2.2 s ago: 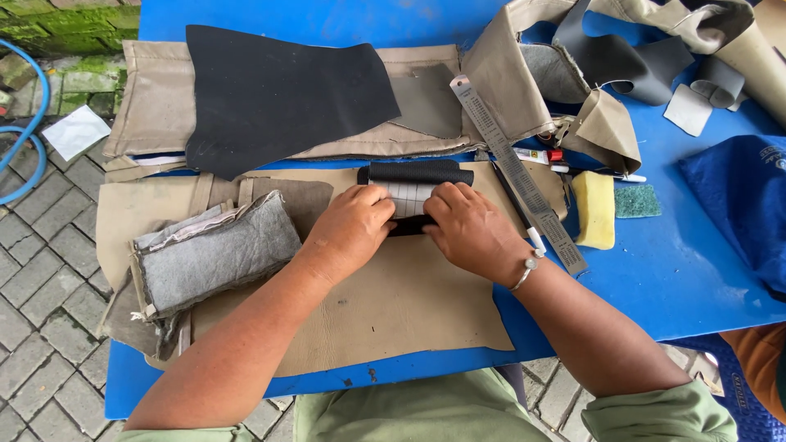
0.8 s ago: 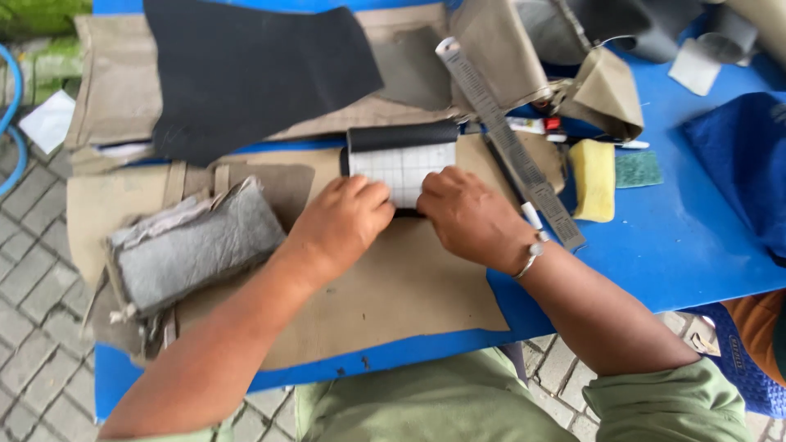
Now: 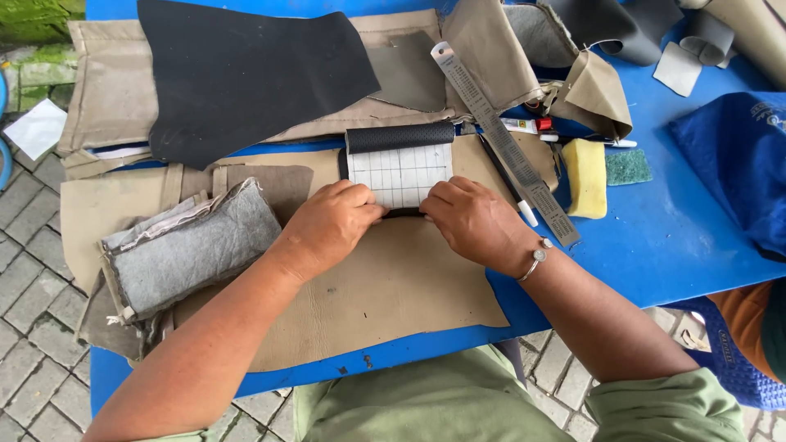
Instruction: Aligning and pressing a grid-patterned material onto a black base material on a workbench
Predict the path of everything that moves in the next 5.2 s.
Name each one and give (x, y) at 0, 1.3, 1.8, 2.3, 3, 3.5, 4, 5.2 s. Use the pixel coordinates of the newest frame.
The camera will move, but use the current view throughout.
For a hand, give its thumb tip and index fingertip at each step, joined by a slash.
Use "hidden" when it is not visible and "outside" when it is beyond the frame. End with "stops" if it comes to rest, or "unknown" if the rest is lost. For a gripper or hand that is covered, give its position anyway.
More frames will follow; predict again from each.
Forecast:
black leather piece with white grid backing: (399, 169) (401, 164) (401, 165) (379, 174) (377, 169) (379, 169) (380, 165) (382, 176)
left hand: (376, 217)/(374, 217) (379, 197)/(378, 190) (375, 205)/(375, 203) (358, 217)/(360, 220) (362, 209)/(355, 207) (357, 210)/(352, 208) (356, 202)/(353, 201) (358, 216)/(355, 214)
right hand: (426, 211)/(429, 214) (422, 201)/(424, 198) (424, 201)/(428, 200) (410, 206)/(413, 206) (409, 200)/(406, 197) (406, 198)/(409, 192) (409, 193)/(409, 194) (414, 202)/(416, 206)

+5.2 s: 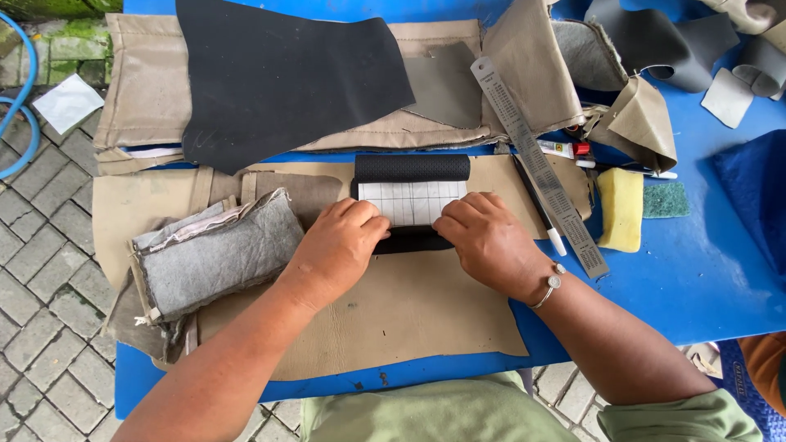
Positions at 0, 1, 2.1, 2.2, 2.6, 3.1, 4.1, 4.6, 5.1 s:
black leather piece with white grid backing: (411, 195) (411, 181) (410, 177) (411, 178) (409, 175) (411, 173) (410, 169) (410, 195) (410, 192)
left hand: (383, 233)/(380, 231) (379, 223)/(377, 220) (384, 222)/(389, 215) (384, 225)/(387, 219) (385, 219)/(386, 214) (384, 210)/(385, 203) (378, 206)/(381, 193) (382, 240)/(377, 242) (376, 230)/(375, 232)
right hand: (443, 226)/(443, 229) (435, 226)/(429, 222) (433, 219)/(432, 221) (434, 219)/(433, 220) (435, 212)/(431, 208) (443, 207)/(441, 205) (448, 197)/(439, 186) (457, 225)/(450, 230) (444, 228)/(445, 211)

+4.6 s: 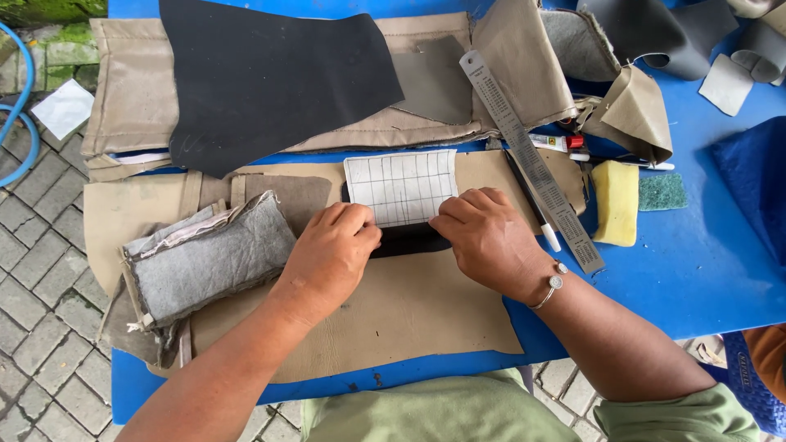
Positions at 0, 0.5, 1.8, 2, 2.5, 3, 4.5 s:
left hand: (374, 239)/(369, 241) (368, 229)/(366, 231) (378, 209)/(376, 202) (381, 220)/(383, 209) (382, 210)/(383, 195) (416, 264)/(397, 202) (389, 234)/(395, 227)
right hand: (448, 223)/(441, 228) (436, 226)/(436, 208) (424, 215)/(420, 206) (423, 215)/(419, 200) (421, 228)/(414, 204) (425, 225)/(413, 201) (438, 231)/(416, 222)

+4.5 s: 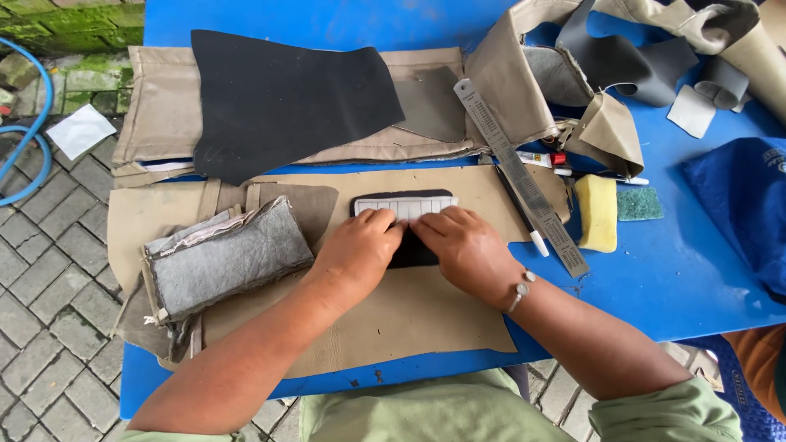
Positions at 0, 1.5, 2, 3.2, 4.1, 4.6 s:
black leather piece with white grid backing: (405, 212) (405, 207) (404, 199) (417, 221) (410, 193) (409, 178)
left hand: (389, 241)/(394, 235) (406, 234)/(398, 178) (402, 217)/(399, 161) (388, 210)/(392, 196) (386, 178)/(387, 172) (386, 169)/(386, 162)
right hand: (433, 235)/(414, 228) (407, 223)/(409, 174) (400, 208)/(407, 155) (403, 302)/(415, 244) (408, 243)/(403, 197) (407, 227)/(402, 180)

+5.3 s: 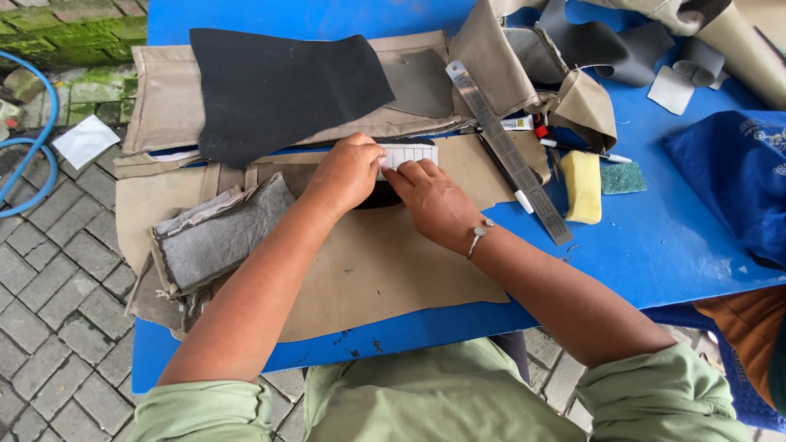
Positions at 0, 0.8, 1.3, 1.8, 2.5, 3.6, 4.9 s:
black leather piece with white grid backing: (399, 162) (395, 164) (393, 173) (389, 176) (391, 186) (395, 199) (396, 210)
left hand: (379, 162)/(381, 164) (380, 185)/(379, 168) (385, 223)/(388, 206) (378, 228)/(383, 226) (396, 266)/(396, 236) (405, 299)/(407, 264) (395, 302)/(402, 287)
right hand: (410, 193)/(390, 176) (412, 217)/(392, 189) (417, 234)/(396, 213) (420, 219)/(403, 207) (431, 270)/(407, 237) (432, 302)/(406, 269) (442, 284)/(430, 279)

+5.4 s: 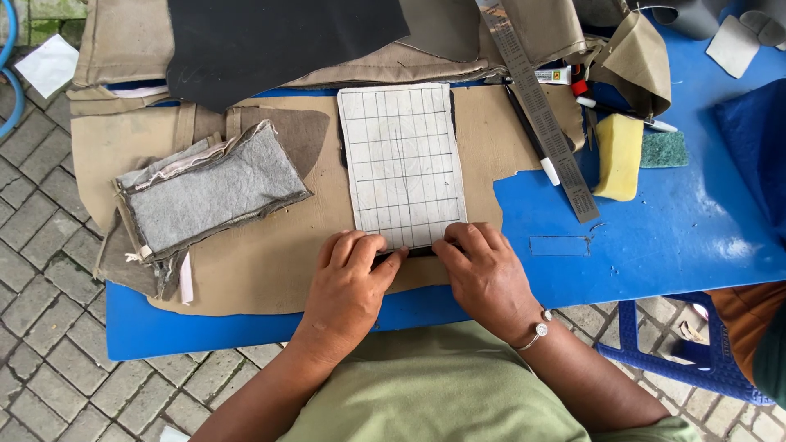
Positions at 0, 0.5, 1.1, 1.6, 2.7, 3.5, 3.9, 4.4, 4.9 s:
black leather piece with white grid backing: (402, 169) (402, 168) (401, 163) (401, 159) (404, 158) (404, 151) (404, 150) (404, 147) (403, 142)
left hand: (389, 266)/(402, 254) (382, 260)/(394, 252) (380, 246)/(389, 234) (381, 243)/(391, 233) (378, 239)/(386, 230) (376, 219)/(381, 212) (406, 271)/(410, 224) (404, 260)/(410, 202) (405, 246)/(407, 185)
right hand: (445, 250)/(438, 246) (445, 249)/(438, 249) (440, 240)/(433, 238) (446, 233)/(435, 232) (443, 228)/(432, 225) (440, 235)/(423, 221) (423, 255)/(417, 216) (415, 246)/(418, 196) (416, 242)/(419, 197)

